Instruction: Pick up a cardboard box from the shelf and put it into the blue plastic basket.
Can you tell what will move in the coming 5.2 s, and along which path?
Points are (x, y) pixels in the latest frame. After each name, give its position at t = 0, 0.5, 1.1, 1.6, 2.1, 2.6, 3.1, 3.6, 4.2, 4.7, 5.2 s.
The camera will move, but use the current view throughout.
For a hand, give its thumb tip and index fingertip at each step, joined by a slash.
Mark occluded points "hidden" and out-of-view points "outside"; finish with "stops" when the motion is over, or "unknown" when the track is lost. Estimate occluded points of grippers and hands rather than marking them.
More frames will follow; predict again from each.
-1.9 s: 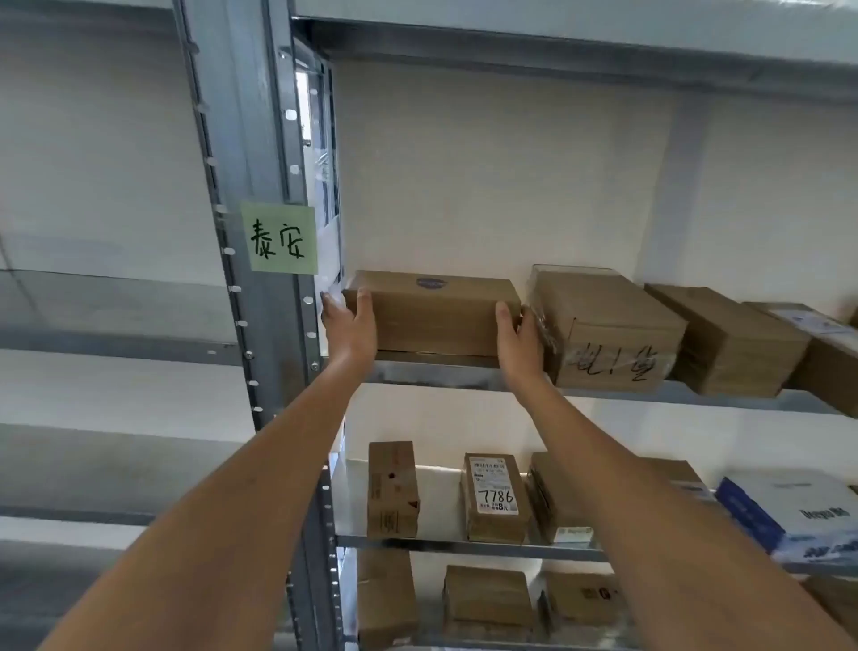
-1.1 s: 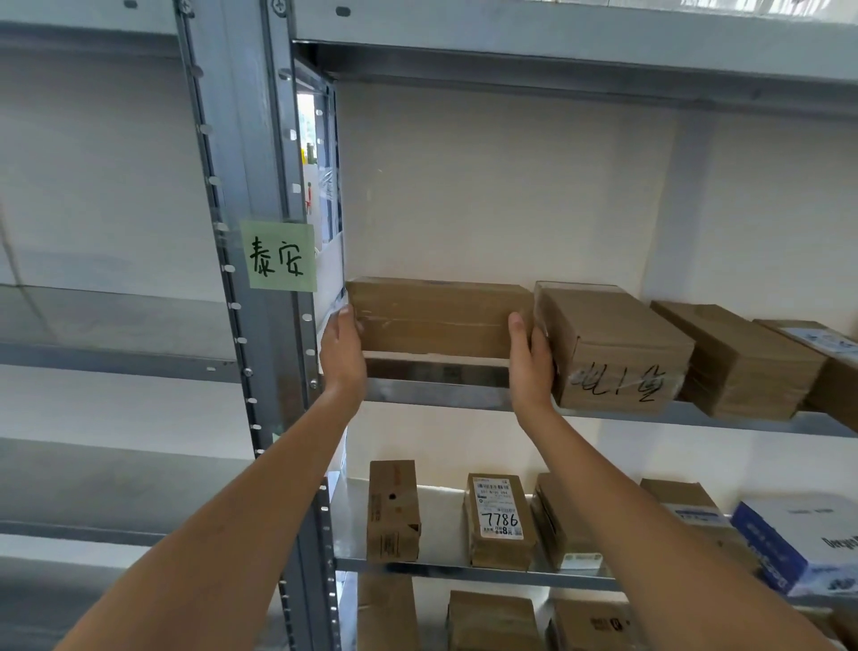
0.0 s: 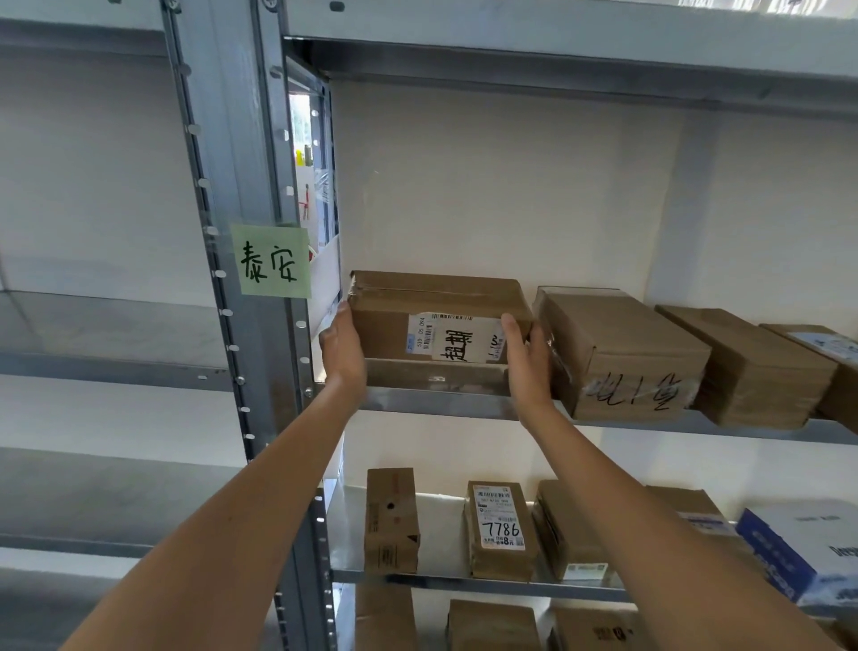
long cardboard box with cream label: (436, 318) (433, 325) (435, 329) (431, 323) (426, 336) (476, 381) (737, 515) outside outside outside outside
left hand: (340, 303)/(343, 307) (339, 306)/(341, 305) (352, 308)/(348, 303) (349, 305)/(345, 297) (327, 310)/(335, 302) (338, 351)/(348, 331) (557, 442)/(557, 422) (784, 466)/(770, 455) outside outside outside
right hand: (503, 318)/(503, 320) (502, 322)/(498, 318) (498, 317)/(498, 312) (499, 325)/(500, 319) (520, 326)/(504, 331) (610, 377)/(593, 367) outside outside outside outside unknown

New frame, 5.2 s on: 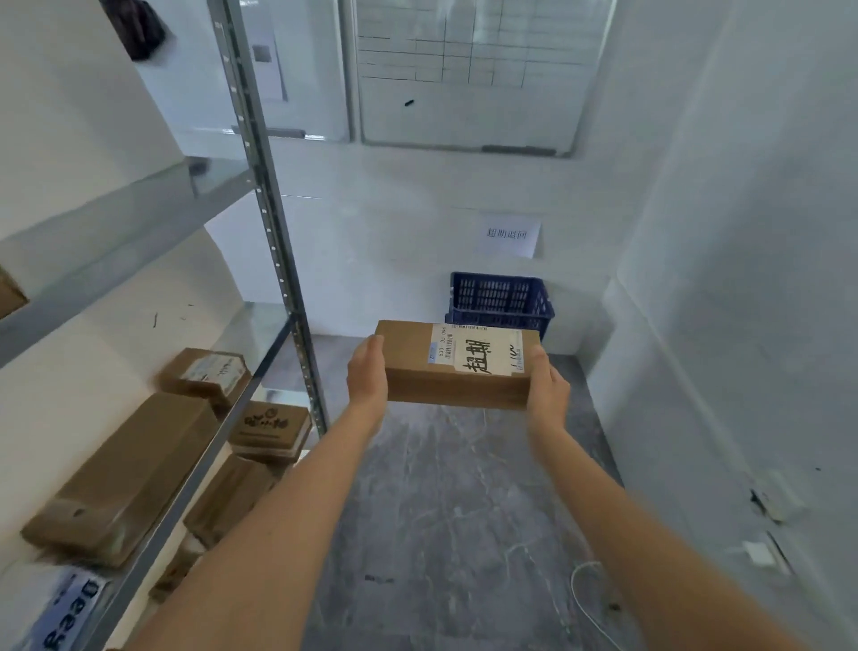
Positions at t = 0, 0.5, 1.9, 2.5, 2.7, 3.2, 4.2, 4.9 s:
long cardboard box with cream label: (456, 364) (498, 295) (509, 223) (505, 229) (503, 235) (489, 279) (476, 304) (475, 301)
left hand: (376, 336)/(388, 341) (440, 273)/(449, 280) (477, 214)/(481, 218) (478, 222)/(479, 228) (476, 228)/(479, 233) (464, 275)/(463, 283) (457, 303)/(452, 304) (461, 305)/(453, 305)
right hand: (534, 349)/(513, 359) (559, 283)/(547, 293) (540, 218)/(531, 224) (530, 220)/(525, 237) (526, 230)/(521, 244) (513, 278)/(504, 281) (501, 311)/(495, 306) (498, 308)/(495, 305)

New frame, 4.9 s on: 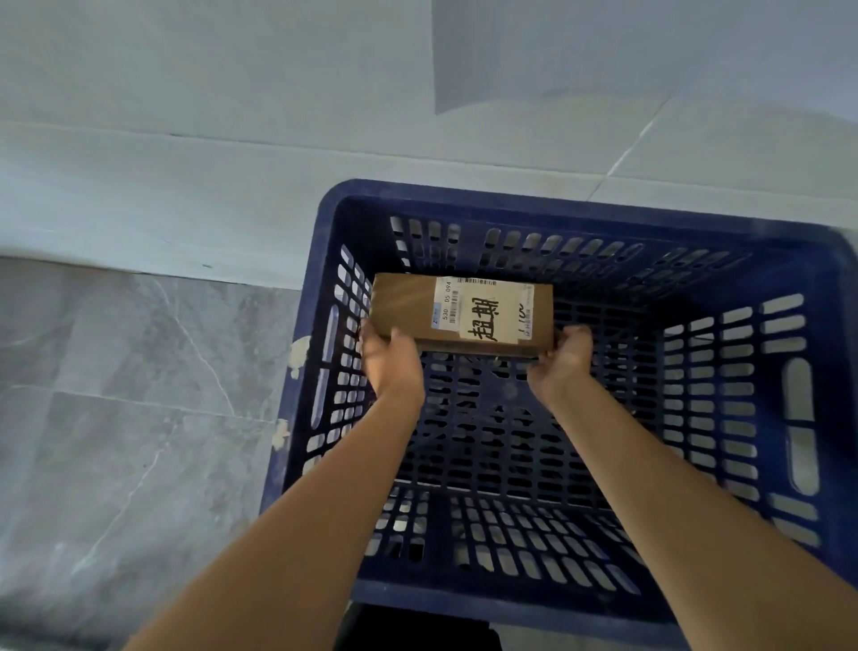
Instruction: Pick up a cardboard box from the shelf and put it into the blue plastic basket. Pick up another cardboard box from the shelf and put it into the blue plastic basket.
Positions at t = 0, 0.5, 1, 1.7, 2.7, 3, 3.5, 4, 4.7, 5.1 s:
left hand: (395, 335)/(372, 314) (401, 355)/(383, 327) (522, 350)/(438, 228) unknown
right hand: (559, 327)/(548, 326) (579, 349)/(558, 347) (766, 305)/(770, 260) unknown

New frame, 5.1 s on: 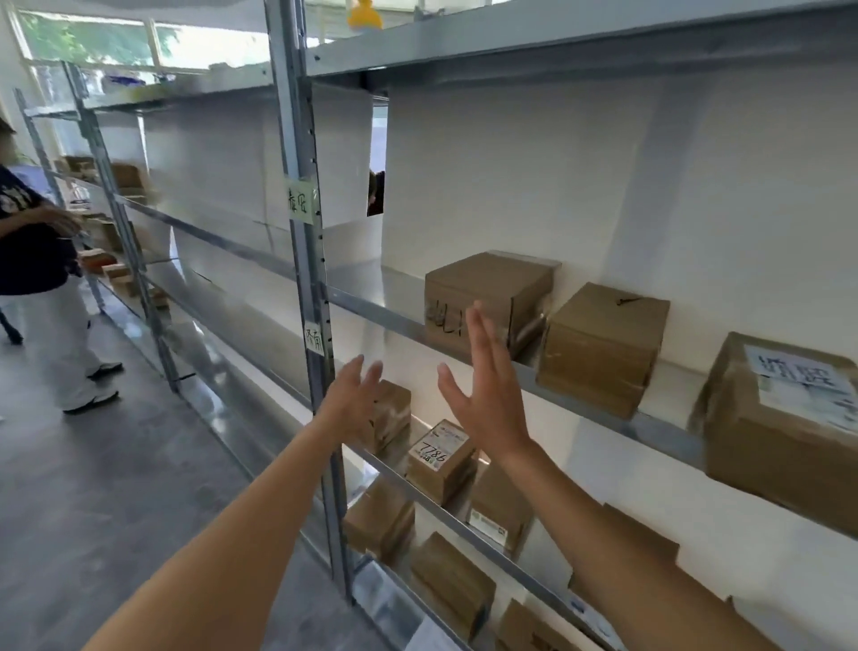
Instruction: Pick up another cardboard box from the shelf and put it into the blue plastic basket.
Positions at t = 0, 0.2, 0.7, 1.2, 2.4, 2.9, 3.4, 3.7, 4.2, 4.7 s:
wide cardboard box with black handwriting: (489, 299) (489, 299) (474, 302) (466, 294) (461, 290) (458, 282) (465, 292) (465, 284) (445, 290) (446, 290)
left hand: (380, 361)/(365, 353) (389, 277)/(393, 285) (434, 251)/(456, 277) (419, 264)/(430, 246) (444, 245)/(455, 265) (421, 236)/(436, 236) (429, 258)/(441, 274) (417, 259)/(439, 270) (402, 238)/(436, 267) (437, 195)/(450, 179)
right hand: (438, 360)/(471, 306) (466, 291)/(519, 256) (526, 269)/(542, 291) (504, 275)/(494, 293) (502, 268)/(488, 268) (486, 270)/(495, 287) (496, 276)/(531, 274) (486, 273)/(508, 270) (478, 253)/(466, 266) (515, 232)/(545, 221)

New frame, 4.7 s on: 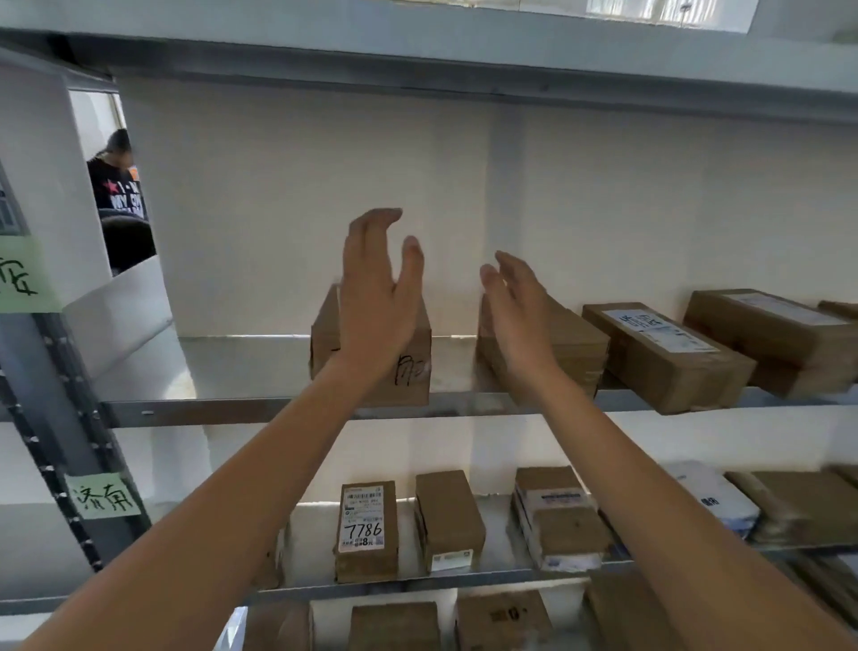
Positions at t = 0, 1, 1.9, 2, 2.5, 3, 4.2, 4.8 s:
small taped cardboard box marked 7786: (552, 346) (541, 338) (535, 336) (536, 336) (542, 330) (536, 321) (510, 343) (510, 343)
left hand: (404, 240)/(396, 215) (506, 319)/(495, 307) (545, 306)/(491, 297) (542, 305)/(493, 289) (502, 321)/(513, 327) (498, 325)/(512, 315) (653, 330)/(639, 332) (673, 362)/(657, 342)
right hand: (488, 266)/(495, 249) (594, 302)/(567, 315) (587, 317)/(558, 328) (576, 320)/(554, 322) (564, 314)/(568, 316) (558, 327)/(572, 303) (725, 327)/(704, 342) (730, 355)/(726, 346)

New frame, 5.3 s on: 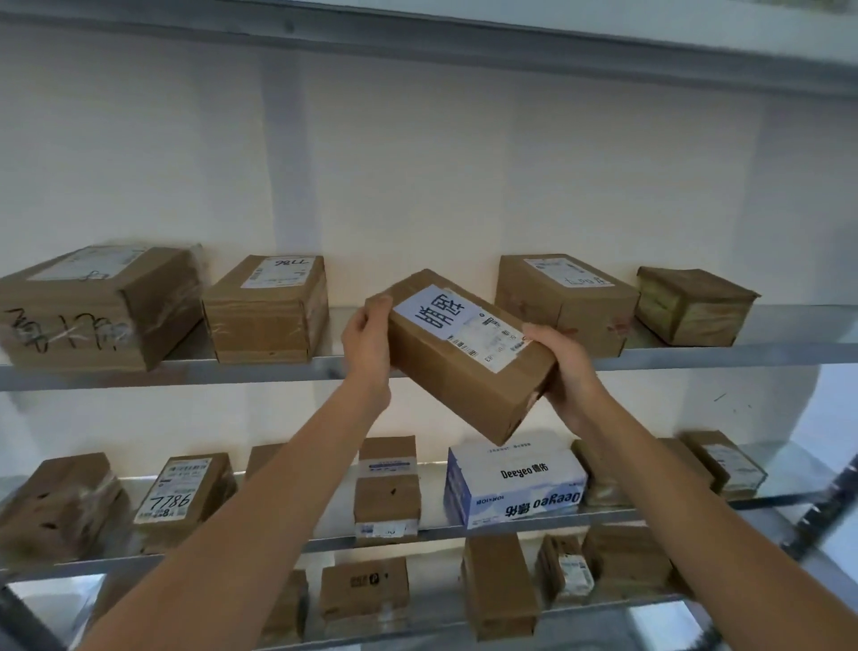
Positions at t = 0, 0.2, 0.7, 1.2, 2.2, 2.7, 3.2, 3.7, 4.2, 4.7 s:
cardboard box with pale blue note: (463, 352) (476, 354) (679, 440) outside outside outside outside outside outside outside
left hand: (391, 296)/(396, 302) (403, 307)/(410, 319) (590, 378)/(589, 378) (835, 504)/outside outside outside outside outside outside outside
right hand: (519, 330)/(509, 333) (577, 340)/(569, 346) (796, 475)/(769, 468) outside outside outside outside outside outside outside

